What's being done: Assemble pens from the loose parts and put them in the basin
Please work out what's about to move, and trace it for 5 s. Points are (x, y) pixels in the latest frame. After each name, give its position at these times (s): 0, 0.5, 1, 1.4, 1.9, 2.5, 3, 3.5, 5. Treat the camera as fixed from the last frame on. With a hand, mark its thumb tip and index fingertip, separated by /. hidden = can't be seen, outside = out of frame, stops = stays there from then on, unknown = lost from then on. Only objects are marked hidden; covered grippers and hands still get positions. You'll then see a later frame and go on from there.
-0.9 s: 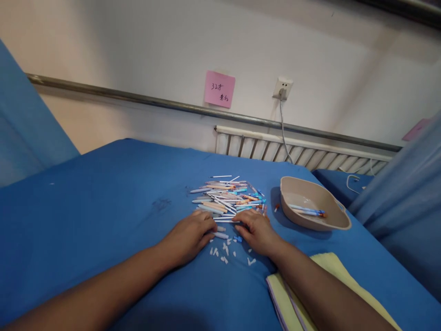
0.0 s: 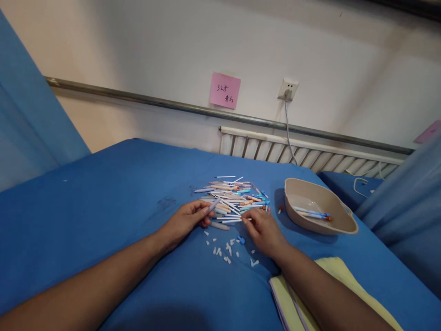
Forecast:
pale blue-grey pen grip barrel: (209, 210) (206, 200) (202, 204) (204, 203) (212, 219) (217, 229) (225, 239) (213, 221) (208, 219)
white ink refill: (232, 221) (245, 212) (241, 218) (242, 215) (244, 213) (234, 225) (236, 234) (242, 216) (240, 217)
left hand: (213, 209)/(213, 212) (207, 205)/(207, 203) (204, 213)/(206, 210) (208, 205)/(210, 211) (216, 223)/(223, 221) (222, 234)/(227, 236) (230, 245)/(234, 254) (215, 226)/(215, 232) (217, 222)/(210, 229)
right hand: (245, 221)/(243, 223) (254, 207)/(254, 211) (247, 216)/(248, 217) (251, 210)/(251, 213) (254, 208)/(253, 211) (245, 220)/(240, 222) (236, 231)/(239, 238) (256, 207)/(255, 217) (254, 206)/(255, 214)

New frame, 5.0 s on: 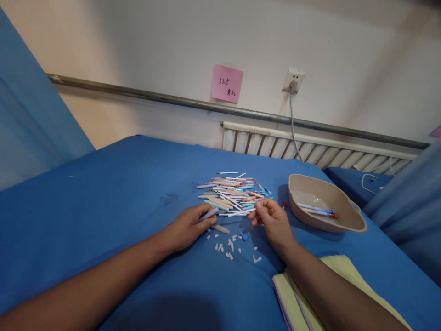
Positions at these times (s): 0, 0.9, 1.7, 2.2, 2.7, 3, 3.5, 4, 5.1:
pale blue-grey pen grip barrel: (209, 214) (210, 214) (209, 215) (210, 216) (212, 219) (213, 218) (214, 217) (213, 220) (220, 235)
white ink refill: (242, 213) (242, 213) (241, 214) (239, 216) (237, 219) (236, 222) (238, 219) (242, 212) (233, 230)
left hand: (218, 218)/(211, 225) (218, 218)/(211, 225) (219, 219)/(212, 226) (219, 220)/(212, 227) (224, 225)/(219, 232) (224, 222)/(219, 235) (224, 220)/(223, 231) (223, 224)/(219, 234) (232, 241)/(229, 252)
right hand: (256, 202)/(257, 210) (256, 203)/(258, 210) (256, 203)/(257, 210) (253, 205)/(255, 211) (250, 208)/(252, 213) (248, 210)/(251, 216) (253, 208)/(252, 214) (258, 202)/(258, 209) (240, 226)/(239, 232)

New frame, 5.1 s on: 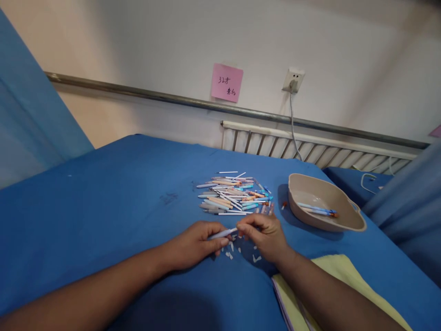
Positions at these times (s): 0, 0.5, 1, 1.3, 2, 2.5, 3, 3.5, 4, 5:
pale blue-grey pen grip barrel: (220, 234) (220, 223) (205, 213) (200, 210) (200, 213) (201, 211) (200, 210) (201, 207) (198, 211) (199, 212)
white ink refill: (233, 230) (228, 217) (216, 195) (211, 193) (211, 193) (211, 192) (211, 190) (211, 188) (209, 192) (210, 193)
left hand: (231, 240)/(228, 252) (229, 229)/(230, 235) (211, 202)/(217, 209) (209, 201)/(211, 205) stops
right hand: (239, 225)/(239, 232) (259, 206)/(246, 209) (272, 192)/(267, 198) (255, 209)/(253, 212) (253, 220)/(248, 216) (231, 248)/(220, 234) (274, 206)/(273, 209) (249, 223)/(248, 224) (261, 199)/(266, 193) (262, 204)/(258, 200)

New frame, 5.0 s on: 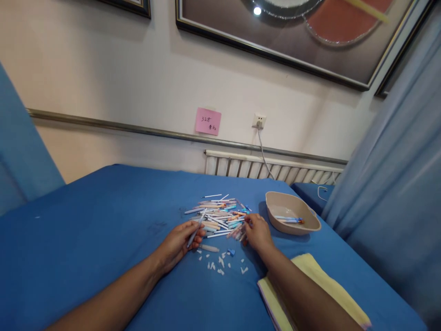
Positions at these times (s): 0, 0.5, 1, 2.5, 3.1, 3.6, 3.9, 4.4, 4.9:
pale blue-grey pen grip barrel: (193, 236) (194, 236) (206, 234) (215, 250) (216, 245) (209, 245) (217, 246) (217, 249) (202, 239)
white ink refill: (203, 217) (203, 218) (214, 226) hidden hidden hidden hidden hidden hidden
light blue pen upper barrel: hidden hidden (242, 213) (230, 244) (232, 240) (232, 240) (232, 241) (233, 239) (209, 215)
left hand: (202, 225)/(202, 227) (204, 225)/(204, 228) (211, 235)/(209, 237) (222, 249)/(221, 255) (218, 240)/(215, 252) (220, 245)/(215, 248) (220, 245)/(220, 250) (221, 251)/(220, 251) (210, 233)/(211, 235)
right hand: (247, 223)/(244, 219) (248, 222)/(244, 217) (242, 218)/(238, 221) (230, 248)/(225, 246) (231, 244)/(227, 243) (232, 244)/(228, 242) (231, 245)/(228, 239) (229, 246)/(229, 239) (246, 218)/(246, 218)

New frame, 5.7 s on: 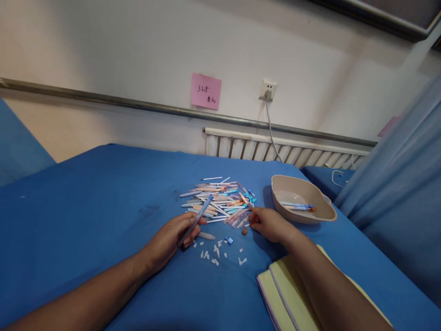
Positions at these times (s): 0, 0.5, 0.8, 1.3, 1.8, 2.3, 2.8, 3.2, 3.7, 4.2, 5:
pale blue-grey pen grip barrel: (192, 228) (194, 233) (202, 230) (204, 233) stops
light blue pen upper barrel: (205, 205) (211, 211) (215, 219) (219, 224) (218, 223) (219, 224) (220, 224) (219, 223) (221, 227) stops
left hand: (198, 217)/(205, 223) (204, 222)/(209, 229) (208, 230)/(209, 234) (211, 235)/(210, 238) (210, 234)/(209, 238) (210, 237)/(209, 238) (211, 236)/(210, 240) (210, 235)/(210, 240) (211, 237)/(211, 242) stops
right hand: (255, 226)/(252, 224) (243, 215)/(245, 215) (240, 211)/(238, 210) (239, 212)/(236, 209) (238, 215)/(235, 210) (237, 216)/(236, 215) (237, 216)/(236, 216) (238, 218)/(236, 215) (239, 212)/(239, 219) (239, 213)/(238, 221) (238, 217)/(237, 221)

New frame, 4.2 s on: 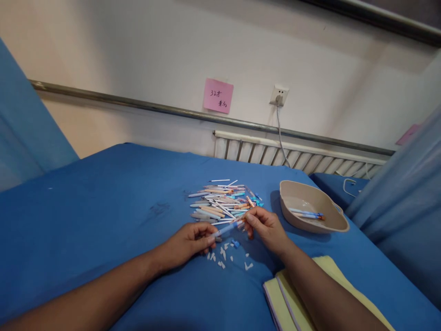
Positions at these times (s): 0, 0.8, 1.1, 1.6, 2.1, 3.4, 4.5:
pale blue-grey pen grip barrel: (214, 236) (211, 236) (212, 234) (213, 236) (216, 237) (259, 190) (294, 194)
light blue pen upper barrel: (229, 227) (227, 229) (227, 227) (227, 228) (231, 229) (269, 181) (304, 194)
clear pen cap with orange top: (242, 221) (240, 224) (240, 221) (238, 222) (240, 222) (282, 172) (314, 196)
left hand: (219, 240)/(219, 241) (220, 241)/(217, 239) (219, 239)/(218, 239) (218, 240)/(218, 240) (221, 242)/(220, 245) (268, 195)/(262, 194) (296, 197)/(293, 193)
right hand: (248, 216)/(245, 223) (247, 219)/(245, 223) (247, 222)/(244, 219) (242, 224)/(241, 222) (244, 219)/(241, 230) (243, 204)/(239, 216) unknown

